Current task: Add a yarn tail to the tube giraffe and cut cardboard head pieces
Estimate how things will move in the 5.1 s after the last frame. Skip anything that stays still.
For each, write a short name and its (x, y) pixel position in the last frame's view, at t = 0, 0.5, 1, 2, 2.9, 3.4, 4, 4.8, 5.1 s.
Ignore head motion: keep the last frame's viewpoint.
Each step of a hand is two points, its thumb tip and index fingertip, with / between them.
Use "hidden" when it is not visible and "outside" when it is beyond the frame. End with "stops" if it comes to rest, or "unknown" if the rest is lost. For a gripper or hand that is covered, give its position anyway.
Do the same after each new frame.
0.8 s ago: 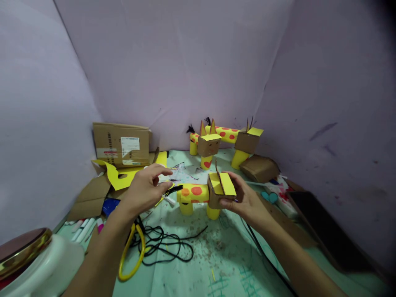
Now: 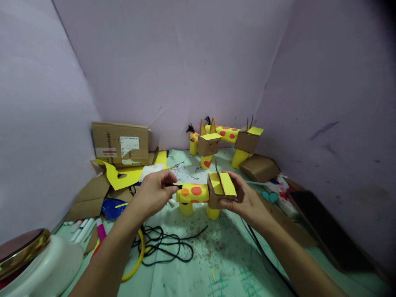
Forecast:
left hand: (176, 189)/(176, 187) (177, 184)/(178, 189) (176, 186)/(179, 189) (182, 184)/(178, 186) (179, 173)/(175, 179) (183, 183)/(178, 177) (183, 183)/(177, 177) (158, 164)/(156, 168) (162, 182)/(165, 186)
right hand: (218, 201)/(221, 173) (218, 202)/(222, 174) (219, 201)/(221, 174) (218, 202)/(222, 175) (218, 203)/(223, 175) (218, 202)/(222, 175) (218, 201)/(221, 174) (222, 195)/(223, 168) (228, 185)/(211, 163)

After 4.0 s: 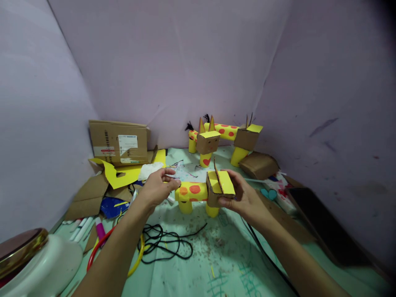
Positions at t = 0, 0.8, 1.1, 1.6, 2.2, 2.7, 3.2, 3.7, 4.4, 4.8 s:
yellow spotted tube giraffe with cardboard head and yarn tail: (203, 192) (205, 189) (199, 188) (195, 188) (198, 186) (205, 192) (206, 190) (206, 190) (210, 193) (209, 191)
left hand: (182, 182)/(176, 175) (157, 162)/(155, 167) (161, 180)/(163, 185) (192, 231)/(190, 208) (202, 219)/(196, 205) (209, 227)/(203, 213) (209, 228)/(202, 212) (202, 234)/(203, 212) (192, 217)/(189, 206) (193, 220)/(192, 211)
right hand: (217, 199)/(220, 172) (221, 193)/(222, 166) (226, 183)/(210, 161) (209, 173)/(198, 164) (215, 159)/(209, 161) (220, 172)/(213, 172) (222, 178)/(216, 176) (220, 185)/(216, 177) (213, 235)/(210, 205) (204, 223)/(206, 213)

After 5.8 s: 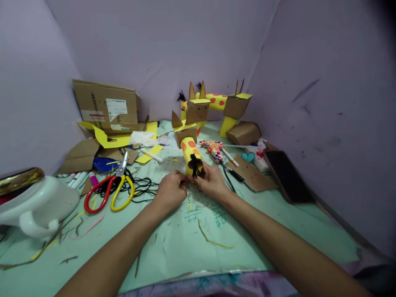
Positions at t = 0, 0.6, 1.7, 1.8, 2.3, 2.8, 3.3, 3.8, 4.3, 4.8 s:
left hand: (186, 183)/(191, 186) (189, 173)/(192, 165) (198, 144)/(191, 154) (198, 146)/(190, 154) (196, 148)/(187, 150) (188, 141)/(187, 151) (177, 153)/(176, 155) (202, 169)/(198, 178) (200, 171)/(197, 177) (205, 173)/(201, 179)
right hand: (191, 176)/(193, 173) (191, 175)/(189, 170) (186, 178)/(186, 164) (186, 177)/(185, 163) (187, 178)/(183, 167) (188, 179)/(187, 163) (216, 169)/(211, 152) (201, 174)/(200, 176) (201, 171)/(204, 174) (202, 174)/(203, 176)

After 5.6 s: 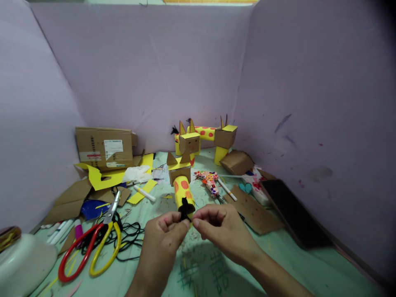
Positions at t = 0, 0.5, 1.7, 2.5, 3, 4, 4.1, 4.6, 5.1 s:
left hand: (192, 221)/(191, 226) (192, 219)/(190, 224) (193, 221)/(191, 224) (193, 218)/(191, 221) (191, 218)/(190, 222) (193, 217)/(191, 221) (193, 215)/(189, 221) (193, 225)/(184, 235) (197, 241)/(203, 255)
right hand: (194, 223)/(192, 226) (196, 222)/(197, 224) (194, 221)/(194, 224) (192, 220)/(191, 224) (192, 217)/(190, 217) (193, 221)/(193, 224) (194, 217)/(193, 218) (195, 223)/(197, 229) (204, 232)/(201, 244)

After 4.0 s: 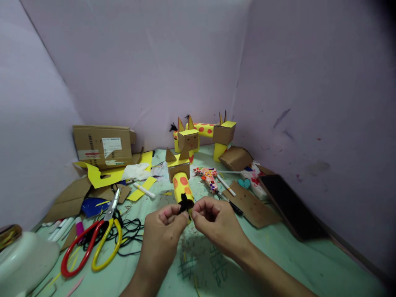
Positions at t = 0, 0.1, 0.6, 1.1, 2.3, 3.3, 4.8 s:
left hand: (192, 213)/(190, 216) (192, 210)/(188, 216) (192, 220)/(183, 230) (196, 236)/(201, 248) (192, 214)/(189, 217) (191, 214)/(191, 214) (191, 213)/(192, 217)
right hand: (192, 216)/(192, 219) (193, 212)/(192, 213) (194, 218)/(196, 224) (202, 226)/(200, 238) (192, 217)/(190, 221) (193, 215)/(189, 216) (194, 215)/(194, 217)

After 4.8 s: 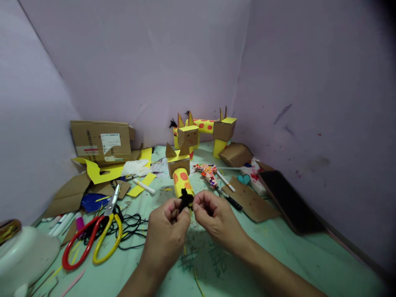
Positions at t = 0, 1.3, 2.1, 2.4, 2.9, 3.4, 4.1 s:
left hand: (191, 208)/(193, 212) (192, 207)/(191, 211) (189, 205)/(187, 206) (192, 207)/(191, 208) (185, 203)/(183, 204) (183, 204)/(182, 204) (170, 196)/(170, 196)
right hand: (194, 210)/(194, 211) (193, 207)/(190, 206) (194, 200)/(194, 204) (191, 208)/(190, 211) (195, 201)/(197, 204) (198, 193)/(200, 198) (205, 187)/(201, 193)

